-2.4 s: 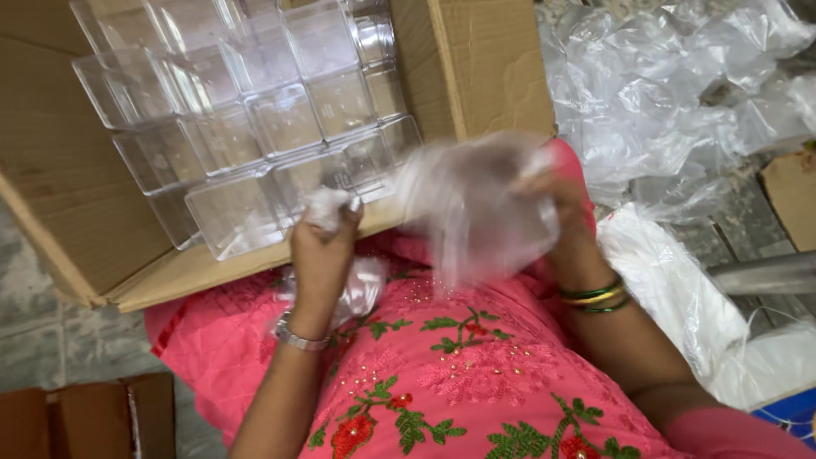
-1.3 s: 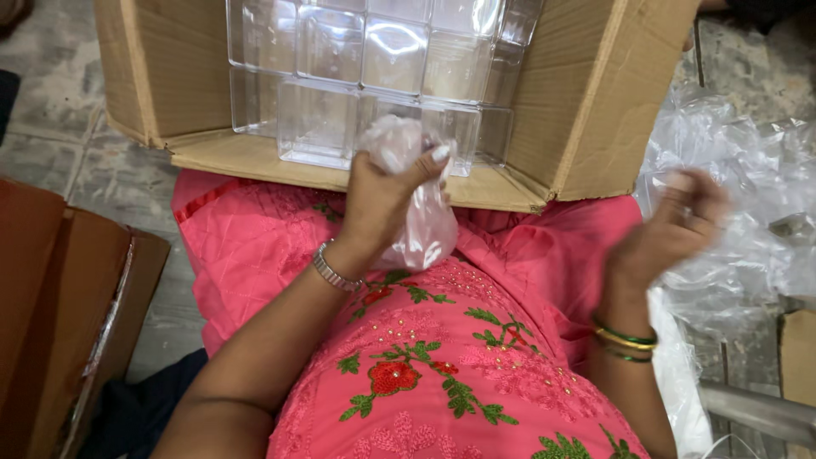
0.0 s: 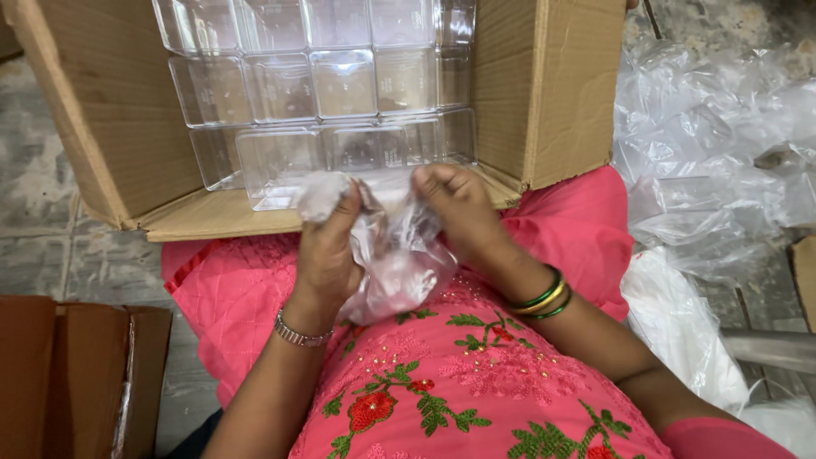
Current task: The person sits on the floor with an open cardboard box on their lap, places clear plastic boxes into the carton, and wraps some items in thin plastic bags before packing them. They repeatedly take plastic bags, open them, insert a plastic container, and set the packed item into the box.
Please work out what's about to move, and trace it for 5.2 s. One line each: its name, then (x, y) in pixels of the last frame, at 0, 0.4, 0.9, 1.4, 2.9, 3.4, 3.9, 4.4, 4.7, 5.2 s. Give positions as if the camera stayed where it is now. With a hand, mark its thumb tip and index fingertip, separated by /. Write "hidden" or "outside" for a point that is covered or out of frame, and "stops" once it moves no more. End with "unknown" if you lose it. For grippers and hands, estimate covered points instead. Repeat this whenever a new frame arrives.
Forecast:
bunch of thin plastic bags: (383, 255) (355, 209) (363, 207) (374, 234) (278, 265) (345, 255) (387, 237) (397, 226) (396, 229) (392, 235)
clear container in plastic bag: hidden hidden hidden (407, 194) (681, 196) (708, 191) hidden hidden hidden hidden
left hand: (351, 194)/(363, 193) (326, 162)/(318, 165) (331, 146)/(336, 164) (351, 172)/(363, 179) (259, 173)/(235, 176) (355, 159)/(330, 158) (353, 135)/(394, 125) (387, 168)/(377, 156) (385, 161)/(367, 143) (369, 165)/(369, 158)
right hand: (424, 166)/(418, 189) (413, 118)/(413, 99) (434, 140)/(425, 114) (448, 172)/(424, 141) (667, 206)/(713, 190) (699, 162)/(741, 142) (416, 181)/(419, 173) (427, 132)/(436, 125) (432, 147)/(429, 138) (455, 144)/(439, 161)

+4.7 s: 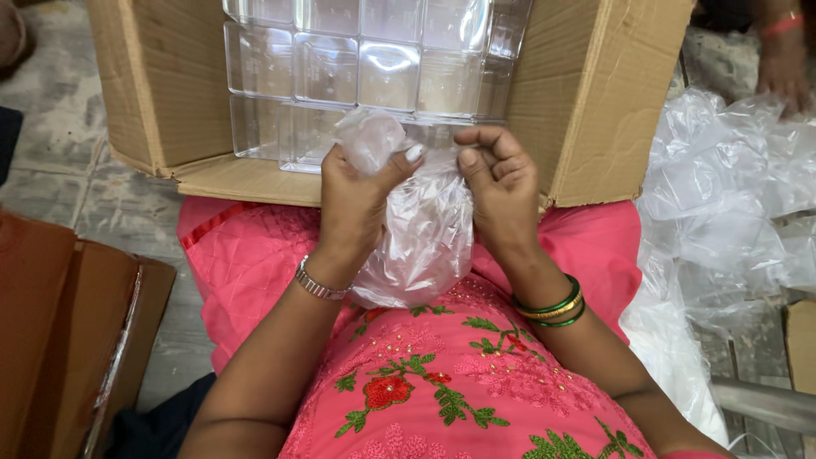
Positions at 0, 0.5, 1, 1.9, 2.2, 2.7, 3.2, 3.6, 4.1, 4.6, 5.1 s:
bunch of thin plastic bags: (414, 227) (411, 232) (398, 212) (396, 238) (396, 260) (398, 242) (412, 237) (412, 250) (382, 250) (408, 162) (373, 205)
clear container in plastic bag: hidden hidden hidden (480, 233) (494, 304) (701, 216) (728, 237) hidden hidden hidden hidden
left hand: (417, 158)/(402, 138) (400, 159)/(401, 153) (367, 140)/(357, 140) (403, 158)/(392, 185) (433, 189)/(432, 202) (411, 170)/(402, 140) (416, 175)/(417, 148) (429, 197)/(416, 180) (382, 178)/(401, 190) (412, 135)/(398, 116) (421, 159)/(424, 146)
right hand: (463, 153)/(461, 144) (489, 154)/(470, 167) (456, 134)/(465, 118) (447, 231)/(432, 216) (471, 236)/(459, 226) (711, 238)/(730, 239) (720, 229)/(751, 241) (455, 197)/(468, 194) (478, 158)/(469, 167) (478, 140)/(467, 115) (512, 151)/(511, 117)

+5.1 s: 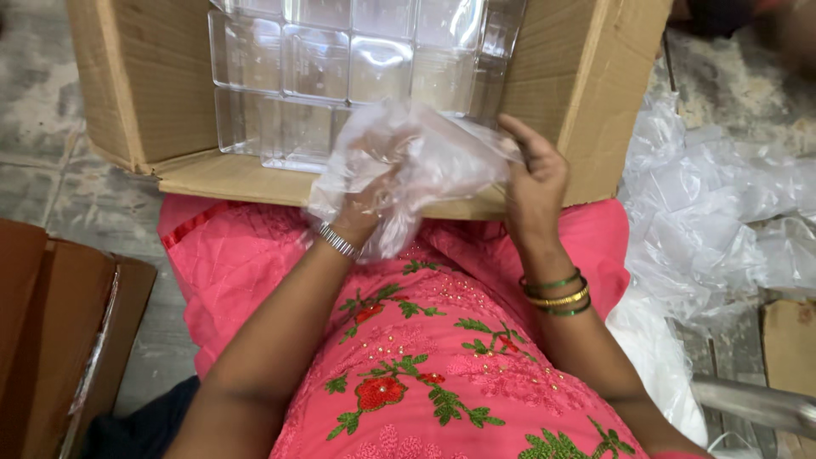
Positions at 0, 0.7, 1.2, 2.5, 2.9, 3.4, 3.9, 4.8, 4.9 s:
bunch of thin plastic bags: (363, 204) (347, 235) (408, 211) (399, 211) (403, 215) (396, 210) (366, 180) (368, 226) (354, 233)
clear container in plastic bag: (446, 159) (479, 307) (711, 224) hidden hidden hidden hidden hidden hidden
clear container in plastic bag: hidden hidden hidden hidden hidden hidden (386, 154) (472, 220) (477, 255)
left hand: (413, 158)/(417, 145) (464, 205)/(461, 214) (405, 140)/(425, 128) (369, 152)/(363, 148) (376, 152)/(374, 151) (355, 133)/(372, 133) (327, 123)/(306, 119) (414, 144)/(408, 173) (434, 163)/(430, 179)
right hand: (505, 152)/(504, 118) (500, 237)/(479, 208) (727, 241)/(741, 262) (449, 165)/(469, 164) (465, 160)/(456, 163) (501, 87)/(483, 95) (387, 126)/(381, 106) (464, 192)/(429, 169) (471, 211)/(439, 183)

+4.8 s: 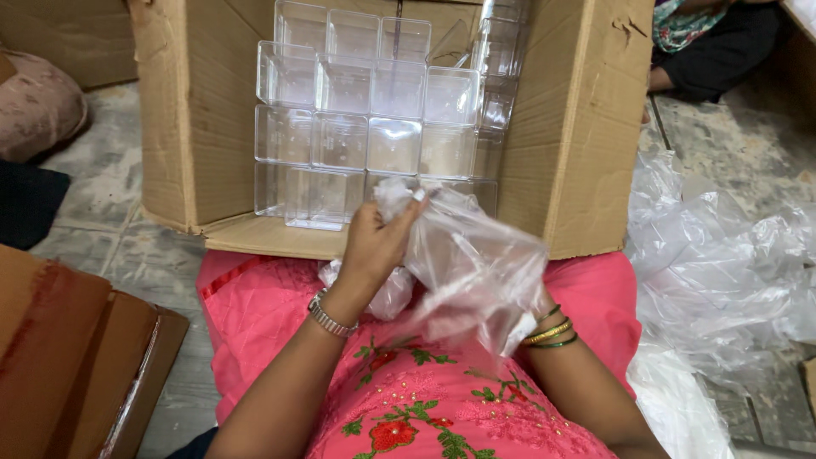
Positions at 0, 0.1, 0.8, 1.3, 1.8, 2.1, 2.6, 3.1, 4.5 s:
bunch of thin plastic bags: (383, 280) (370, 288) (314, 268) (324, 261) (342, 254) (388, 238) (417, 254) (418, 271) (401, 257)
clear container in plastic bag: (478, 274) (485, 307) (704, 290) hidden hidden hidden hidden hidden hidden
left hand: (422, 207)/(418, 232) (442, 223)/(439, 237) (306, 188)/(283, 188) (341, 200)/(317, 190) (368, 202)/(355, 190) (404, 166)/(412, 163) (415, 198)/(418, 182) (405, 206)/(401, 202) (386, 194)/(387, 198)
right hand: (469, 248)/(438, 228) (477, 265)/(447, 241) (697, 299)/(755, 320) (674, 246)/(723, 224) (586, 220)/(589, 210) (528, 222)/(529, 209) (486, 217)/(482, 210) (472, 208)/(470, 203) (455, 197)/(447, 185)

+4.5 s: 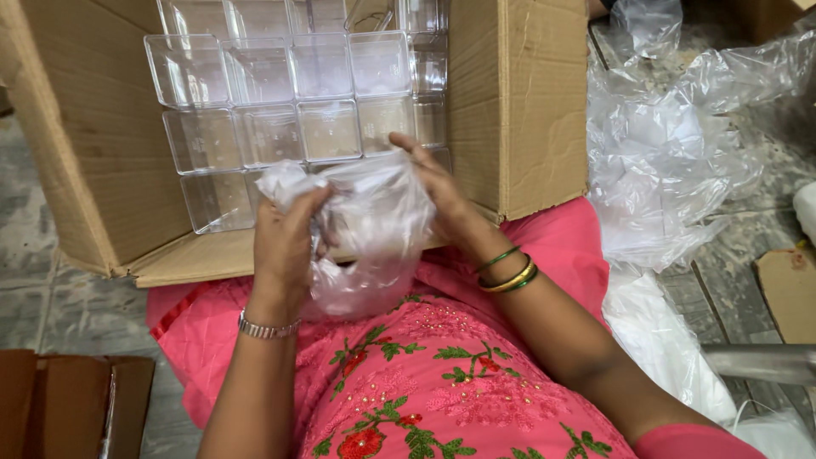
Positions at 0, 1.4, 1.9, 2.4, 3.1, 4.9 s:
bunch of thin plastic bags: (351, 249) (346, 268) (380, 300) (381, 282) (354, 285) (366, 305)
clear container in plastic bag: (389, 204) (669, 208) hidden hidden hidden hidden
row of clear plastic containers: (287, 15) (287, 15) (287, 15) (308, 23) outside (353, 220)
left hand: (318, 190)/(322, 193) (316, 213)/(311, 202) (341, 235)/(342, 233) (345, 239)/(348, 235) (348, 242)/(343, 233) (359, 241)/(353, 237)
right hand: (394, 176)/(383, 165) (635, 221)/(663, 242) outside (344, 5)/outside outside unknown

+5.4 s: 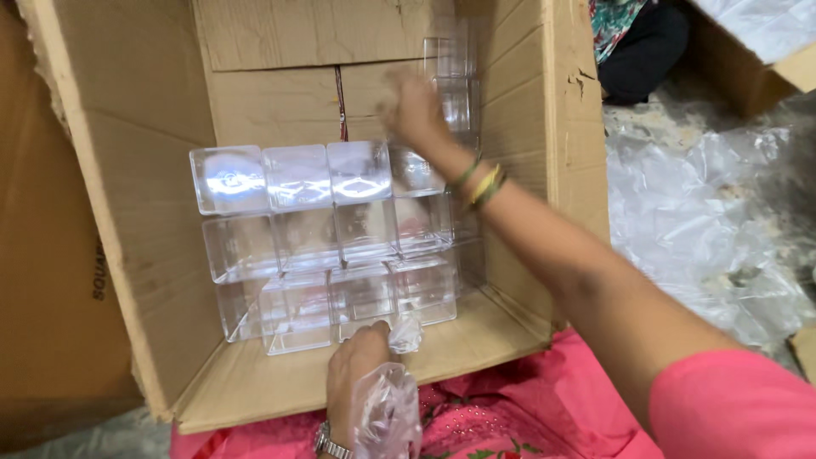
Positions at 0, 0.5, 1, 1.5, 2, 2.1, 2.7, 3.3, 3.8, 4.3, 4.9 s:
bunch of thin plastic bags: (386, 405) (385, 393) (403, 411) (362, 390) (416, 434) (411, 435) (385, 413) (430, 452) outside outside outside
clear plastic container: (450, 57) (440, 47) (437, 23) (414, 296) (430, 342) (435, 335) (481, 327) (490, 362) (488, 370) (450, 411) (427, 378)
left hand: (392, 364)/(386, 354) (383, 360)/(379, 348) (378, 357)/(374, 344) (356, 314)/(375, 325) (423, 353)/(396, 314) (420, 349)/(390, 315) (384, 335)/(385, 344) (439, 374)/(441, 326) (456, 396)/(423, 320) (418, 438)/(407, 345) (407, 374)/(410, 336)
right hand: (378, 109)/(390, 80) (432, 47)/(438, 14) (419, 27)/outside (418, 327)/(443, 236) (483, 398)/(472, 334) (495, 382)/(483, 320) (500, 395)/(499, 309) (491, 427)/(488, 343) (496, 451)/(493, 302) outside/(455, 365) (447, 458)/(431, 314)

